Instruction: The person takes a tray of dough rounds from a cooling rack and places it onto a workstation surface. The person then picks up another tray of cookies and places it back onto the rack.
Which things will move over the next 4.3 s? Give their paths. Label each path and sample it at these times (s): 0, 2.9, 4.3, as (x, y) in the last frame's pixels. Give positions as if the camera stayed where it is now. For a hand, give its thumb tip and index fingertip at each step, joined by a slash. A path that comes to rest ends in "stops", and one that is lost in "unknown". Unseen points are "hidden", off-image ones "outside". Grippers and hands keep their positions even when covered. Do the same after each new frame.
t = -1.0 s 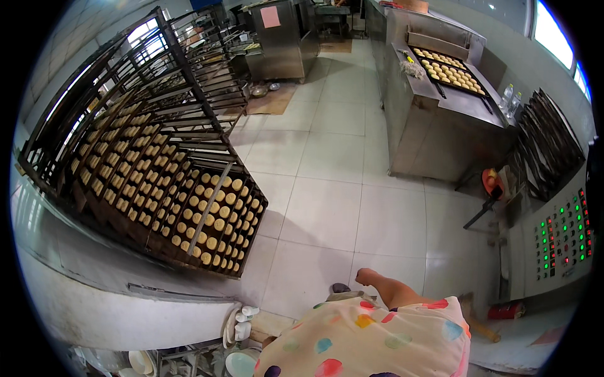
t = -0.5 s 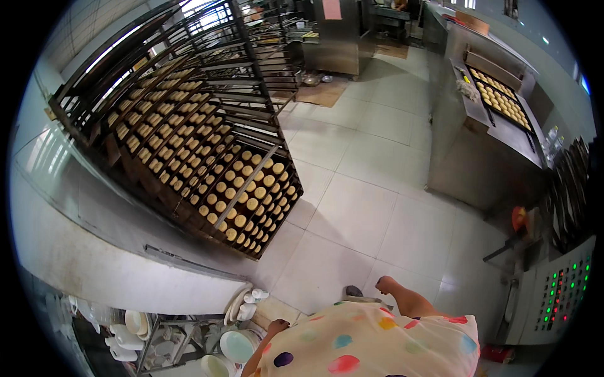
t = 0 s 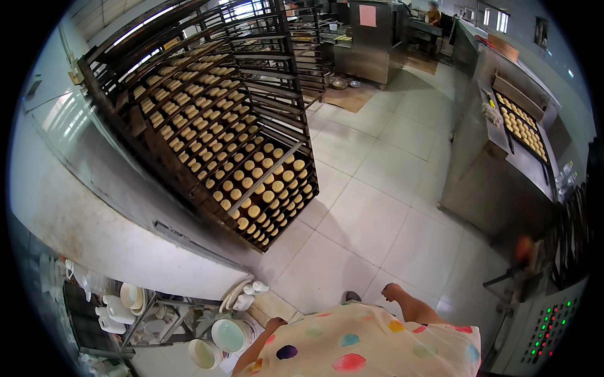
left hand: (289, 323)/(286, 323) (295, 323)/(292, 322) (261, 233)/(262, 234)
right hand: (381, 293)/(385, 296) (392, 303)/(392, 307) (319, 192)/(319, 194)

